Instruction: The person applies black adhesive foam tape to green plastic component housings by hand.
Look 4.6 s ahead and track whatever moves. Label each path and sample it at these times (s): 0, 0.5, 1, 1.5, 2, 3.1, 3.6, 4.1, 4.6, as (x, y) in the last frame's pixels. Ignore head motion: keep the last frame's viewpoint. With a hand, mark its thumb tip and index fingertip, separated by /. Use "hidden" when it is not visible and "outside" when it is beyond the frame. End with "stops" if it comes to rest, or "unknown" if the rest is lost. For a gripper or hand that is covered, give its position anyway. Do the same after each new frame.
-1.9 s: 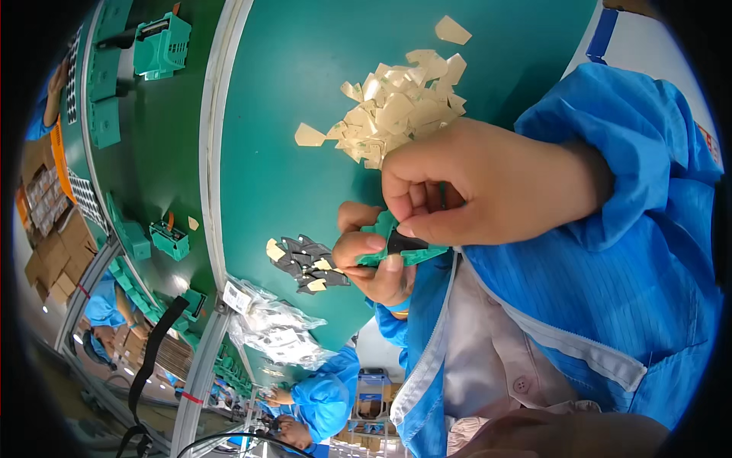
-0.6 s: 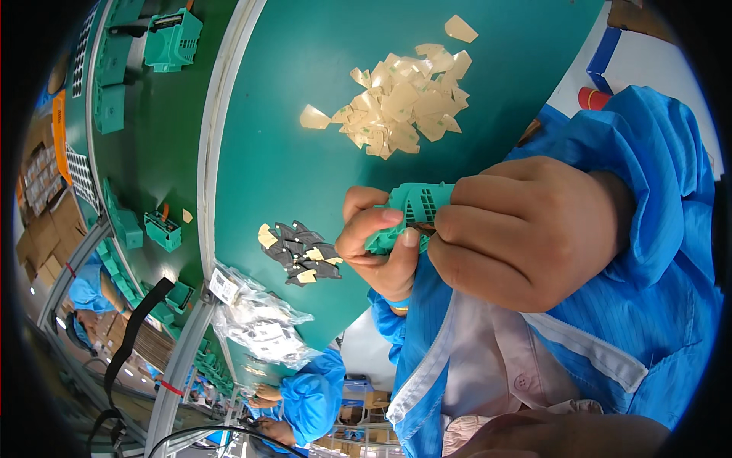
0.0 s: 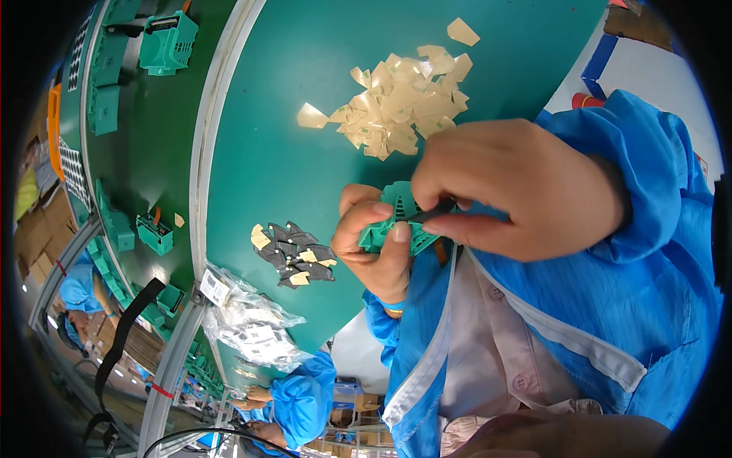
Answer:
green plastic housing: (400, 221) (415, 227) (417, 225) (417, 224) (416, 223) (416, 220) (422, 205) (417, 190) (422, 184)
black adhesive tape piece: (430, 213) (418, 222) (416, 226) (416, 229) hidden (416, 225) (422, 213) (417, 200) (413, 202)
left hand: (408, 225)/(379, 205) (404, 241)/(381, 214) (398, 244)/(377, 216) (398, 246)/(375, 217) (399, 246)/(376, 219) (403, 246)/(379, 219) (408, 238)/(381, 210) (408, 225)/(376, 203) (402, 228)/(371, 206)
right hand: (440, 221)/(440, 208) (418, 221)/(426, 196) (412, 219)/(424, 204) (412, 225)/(422, 204) unknown

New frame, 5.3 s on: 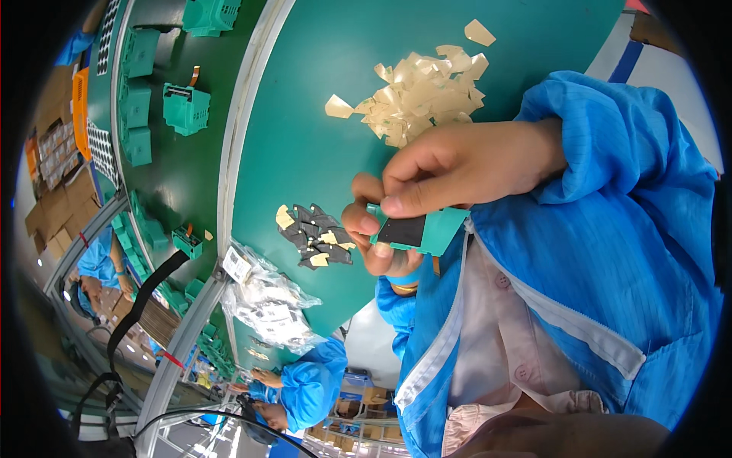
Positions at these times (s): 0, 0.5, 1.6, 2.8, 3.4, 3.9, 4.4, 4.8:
green plastic housing: (419, 227) (385, 306) (179, 228) stops
black adhesive tape piece: (403, 229) (386, 273) hidden hidden hidden hidden hidden hidden
cream backing paper: hidden hidden hidden hidden (394, 205) (413, 195) (395, 196) (382, 183)
left hand: (386, 245)/(366, 220) (367, 283)/(347, 249) (309, 240)/(283, 239) (398, 224)/(383, 217) (389, 218)/(376, 206) (406, 205)/(388, 184) (381, 203)/(358, 185) (385, 198)/(355, 185)
right hand: (387, 223)/(415, 236) (408, 316)/(385, 289) (213, 248)/(219, 226) (413, 225)/(391, 218) (416, 148)/(399, 137) (418, 196)/(416, 188) (421, 213)/(404, 195) (411, 190)/(398, 179)

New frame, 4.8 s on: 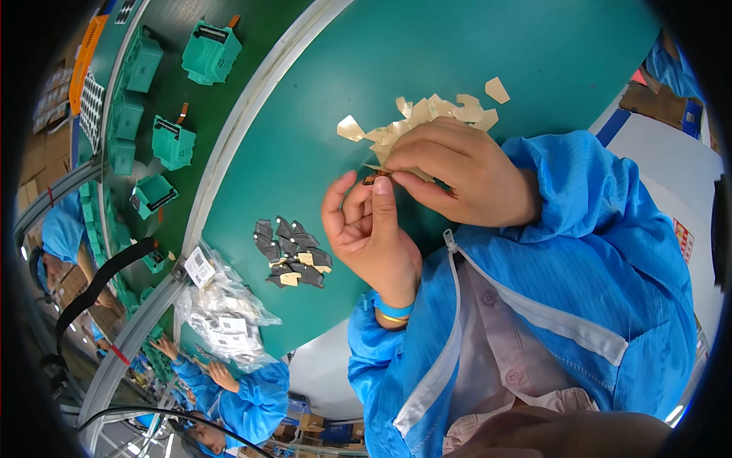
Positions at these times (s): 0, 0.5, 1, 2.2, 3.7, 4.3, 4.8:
green plastic housing: (210, 53) (210, 53) (210, 53) (296, 204) (387, 215) stops
black adhesive tape piece: (376, 176) (380, 179) (374, 186) (201, 129) (434, 177) (417, 184) (413, 187)
left hand: (377, 186)/(347, 173) (385, 189)/(348, 178) (363, 198)/(335, 170) (297, 242)/(232, 235) (411, 203)/(379, 175) (414, 202)/(380, 173) (413, 197)/(380, 172)
right hand: (403, 179)/(396, 165) (404, 171)/(403, 163) (428, 161)/(429, 148) (251, 166)/(226, 116) (412, 187)/(439, 173) (411, 181)/(427, 171) (410, 182)/(429, 173)

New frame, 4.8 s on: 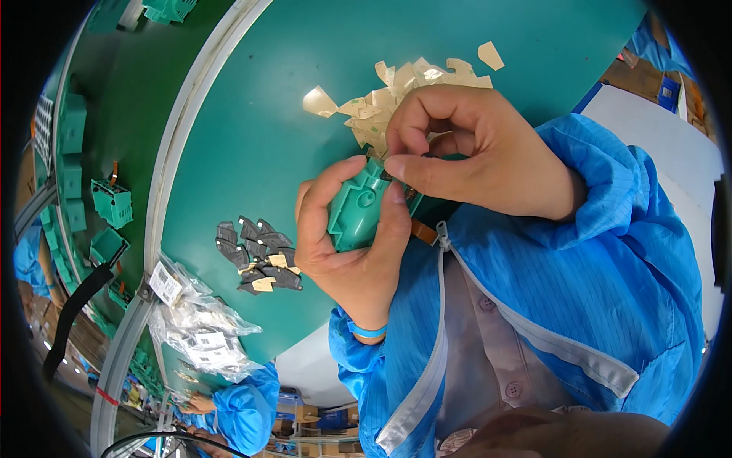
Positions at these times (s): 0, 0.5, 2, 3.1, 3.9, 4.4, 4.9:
green plastic housing: (369, 206) hidden (368, 211) (396, 235) stops
black adhesive tape piece: (400, 177) hidden hidden (399, 241) (399, 242) (402, 240) (393, 244)
right hand: (396, 172)/(417, 160) (397, 171)/(424, 160) (392, 179)/(416, 170) (406, 231)/(423, 215) (406, 234)/(423, 218) (406, 235)/(425, 216) (404, 232)/(415, 218)

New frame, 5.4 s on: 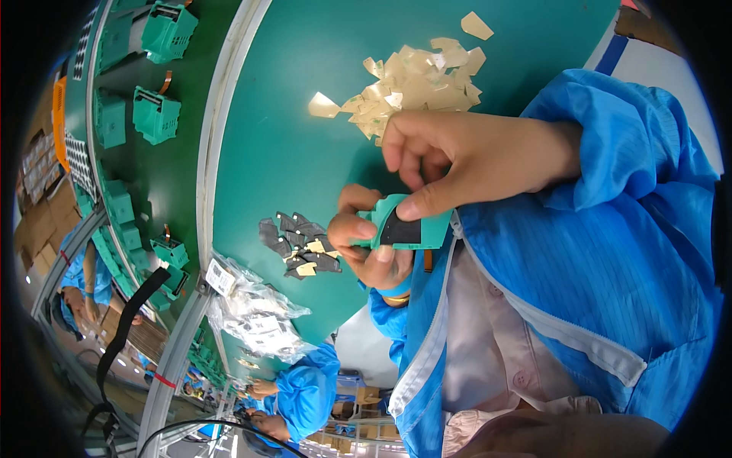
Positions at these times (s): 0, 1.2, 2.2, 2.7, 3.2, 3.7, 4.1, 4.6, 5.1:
green plastic housing: (406, 222) (158, 188) (146, 257) stops
black adhesive tape piece: hidden hidden (281, 273) (348, 213) (356, 178) (367, 182) (383, 178) (367, 172) (365, 184)
cream backing paper: hidden hidden (280, 272) (349, 211) (354, 175) (365, 179) hidden hidden hidden
left hand: (387, 249)/(364, 227) (295, 239)/(264, 246) (267, 282)/(259, 280) (335, 231)/(321, 227) (367, 196)/(347, 197) (377, 188)/(354, 193) (379, 195)/(345, 194) (377, 189)/(327, 177) (377, 193)/(357, 188)
right hand: (405, 210)/(400, 189) (152, 206)/(167, 179) (375, 235)/(367, 228) (355, 205)/(322, 186) (398, 184)/(379, 179) (404, 181)/(395, 171) (400, 137)/(405, 125) (404, 175)/(393, 163) (397, 167)/(366, 152)

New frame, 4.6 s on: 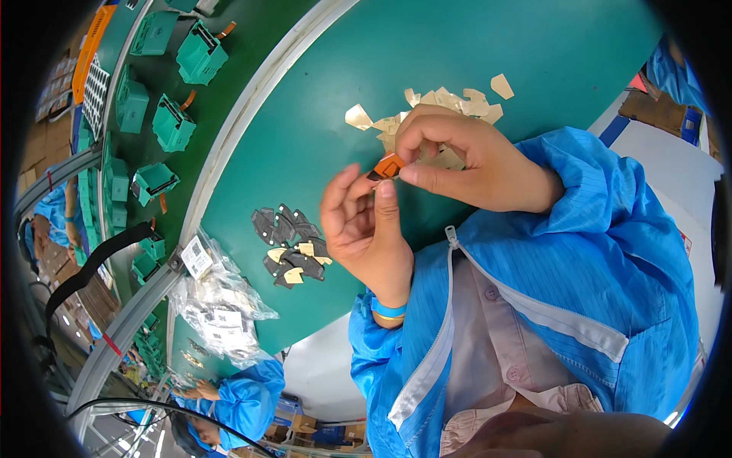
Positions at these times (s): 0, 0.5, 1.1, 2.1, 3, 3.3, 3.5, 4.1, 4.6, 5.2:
green plastic housing: (201, 54) (201, 54) (201, 54) (201, 54) (177, 94) (182, 124) (282, 214) (409, 219) (412, 206) (413, 202)
black adhesive tape piece: (387, 168) (381, 180) (379, 175) (368, 205) (137, 114) (136, 91) (215, 110) (448, 182) (440, 185) (438, 184)
left hand: (390, 186)/(349, 166) (389, 190)/(373, 181) (386, 185)/(371, 183) (358, 217)/(338, 223) (359, 201)/(349, 194) (340, 219)/(288, 220) (301, 246)/(231, 234) (398, 204)/(385, 174) (427, 205)/(403, 177) (428, 200)/(404, 177)
right hand: (417, 178)/(412, 164) (416, 166)/(398, 143) (409, 179)/(403, 164) (434, 167)/(430, 156) (187, 104)/(148, 109) (182, 111)/(144, 91) (270, 150)/(246, 104) (455, 178)/(469, 169) (450, 183)/(467, 175) (449, 183)/(468, 174)

